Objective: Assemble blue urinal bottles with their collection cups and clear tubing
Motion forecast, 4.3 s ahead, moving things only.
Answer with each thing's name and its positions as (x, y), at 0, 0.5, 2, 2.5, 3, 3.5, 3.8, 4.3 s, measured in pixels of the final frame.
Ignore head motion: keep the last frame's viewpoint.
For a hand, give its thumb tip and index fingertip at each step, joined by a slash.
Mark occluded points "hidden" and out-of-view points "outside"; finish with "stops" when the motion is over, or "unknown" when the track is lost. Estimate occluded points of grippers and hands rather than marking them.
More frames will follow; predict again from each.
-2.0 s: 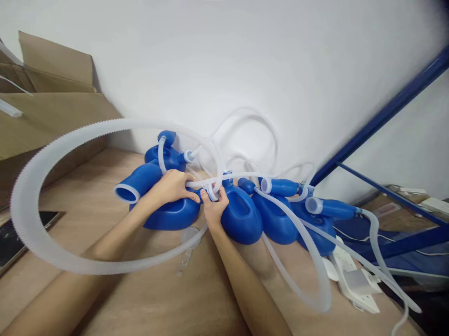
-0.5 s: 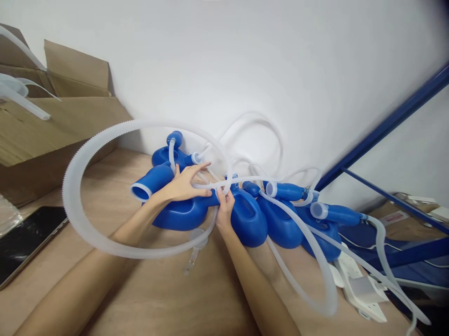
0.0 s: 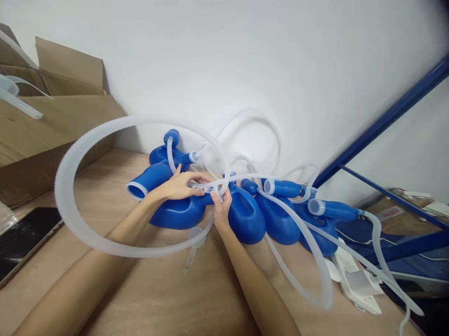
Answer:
clear corrugated tube with cap: (65, 182) (69, 179) (63, 174) (62, 176) (59, 177) (62, 177) (45, 185) (15, 190)
left hand: (206, 192)/(211, 185) (204, 194)/(201, 193) (199, 194)/(200, 195) (199, 192)/(199, 194) (200, 191)/(200, 192) (198, 191)/(202, 192) (197, 188)/(201, 194) (200, 190)/(203, 186)
right hand: (212, 191)/(214, 183) (206, 193)/(214, 184) (204, 193)/(219, 182) (206, 191)/(216, 186) (206, 191)/(217, 186) (205, 194)/(217, 186) (203, 196)/(225, 182) (214, 189)/(217, 182)

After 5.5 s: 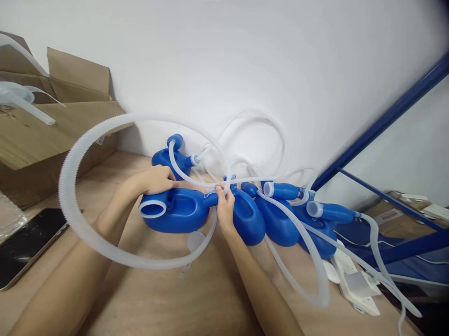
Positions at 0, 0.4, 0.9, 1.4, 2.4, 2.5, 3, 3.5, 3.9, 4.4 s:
blue collection cup with handle: (156, 201) (155, 200) (169, 199) (186, 198) (232, 195) (233, 192) (246, 200) (241, 198) (245, 202) (229, 218)
clear corrugated tube with cap: (68, 179) (65, 177) (60, 187) stops
translucent lid with strap: (196, 242) (196, 242) (193, 242) (197, 248) (264, 195) (261, 192) (268, 204) (263, 202) (266, 205) (255, 227)
right hand: (218, 185)/(215, 185) (216, 192)/(224, 189) (190, 253)/(190, 234) (191, 269)/(188, 244) (272, 203)/(238, 167) (307, 195)/(239, 158) (258, 184)/(241, 160) (283, 164)/(241, 151) (297, 169)/(248, 147) (291, 232)/(216, 180)

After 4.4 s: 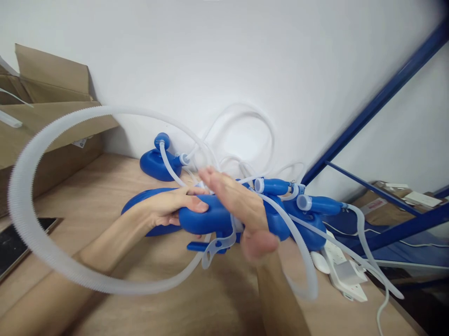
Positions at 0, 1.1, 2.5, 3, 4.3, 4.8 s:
blue collection cup with handle: (207, 217) (206, 190) (191, 160) (191, 158) (164, 143) (186, 169)
clear corrugated tube with cap: (21, 187) (21, 187) (21, 187) (21, 187) outside (3, 277)
translucent lid with strap: (235, 224) (238, 184) (214, 138) (216, 136) (174, 109) (199, 143)
left hand: (213, 208)/(209, 209) (214, 194)/(209, 181) (195, 160)/(191, 167) (196, 161)/(189, 154) (172, 145)/(178, 145) (184, 157)/(200, 168)
right hand: (262, 228)/(195, 179) (266, 167)/(235, 143) (216, 178)/(218, 165) (219, 177)/(216, 161) (260, 242)/(245, 218) unknown

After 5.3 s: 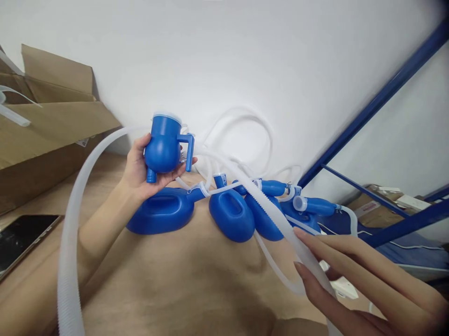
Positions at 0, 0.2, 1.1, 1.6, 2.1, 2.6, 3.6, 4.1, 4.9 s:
blue collection cup with handle: (164, 147) (172, 151) (167, 139) (170, 141) (181, 147) (179, 152) (206, 187) (226, 217) (219, 196)
clear corrugated tube with cap: (68, 261) (72, 261) (24, 248) (26, 248) (33, 247) (37, 244) (62, 230) (85, 229) (71, 221)
translucent lid with strap: (168, 118) (177, 123) (161, 103) (129, 128) (145, 128) (142, 134) (166, 182) (186, 218) (186, 195)
left hand: (156, 131)/(177, 140) (166, 139)/(180, 143) (155, 121)/(181, 133) (185, 150)/(167, 120) (198, 167)/(165, 123) (195, 174)/(146, 131) (185, 178)/(183, 178) (201, 217)/(200, 216) (230, 210)/(206, 181)
right hand: (305, 271)/(290, 237) (280, 233)/(275, 193) (222, 180)/(220, 172) (233, 180)/(224, 168) (239, 179)/(229, 180) (239, 176)/(232, 188) (261, 174)/(267, 199) (265, 175)/(268, 204) (256, 181)/(261, 207)

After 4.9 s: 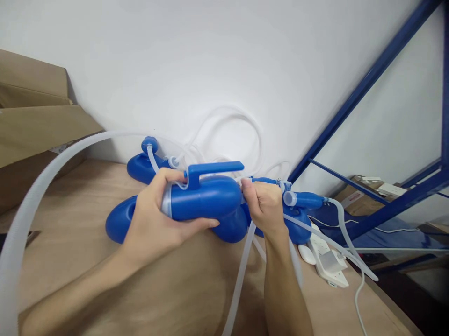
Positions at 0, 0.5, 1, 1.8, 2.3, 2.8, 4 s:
blue collection cup with handle: (203, 198) (208, 203) (198, 192) (187, 178) (189, 187) (184, 203) (177, 219)
clear corrugated tube with cap: (15, 243) (10, 247) outside outside outside (14, 220) (10, 163)
translucent lid with strap: (167, 200) (168, 220) (160, 199) (150, 175) (150, 184) (147, 210) (138, 222)
left hand: (216, 212)/(188, 183) (210, 217)/(187, 193) unknown
right hand: (241, 179)/(249, 205) (246, 172)/(238, 200) (239, 170)/(231, 195) (233, 180)/(231, 171) (229, 186)/(237, 175) (225, 199)/(225, 189) (210, 193)/(216, 205)

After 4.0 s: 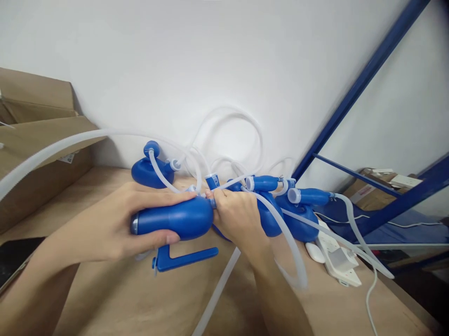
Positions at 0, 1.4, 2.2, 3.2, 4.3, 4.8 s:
blue collection cup with handle: (174, 220) (164, 209) (162, 208) (163, 212) (167, 201) (169, 203)
clear corrugated tube with cap: (18, 174) outside outside (7, 257) outside outside
translucent lid with strap: (135, 224) (118, 210) (114, 205) (115, 216) (117, 215) (122, 221)
left hand: (180, 236)/(202, 196) (156, 218)/(180, 179) (155, 210)/(179, 178) (158, 185)/(163, 221) (157, 185)/(183, 176) (163, 196)/(181, 178)
right hand: (209, 193)/(215, 205) (218, 194)/(218, 201) (207, 201)/(212, 192) (216, 225)/(207, 210) (214, 197)/(211, 177) (212, 197)/(209, 180)

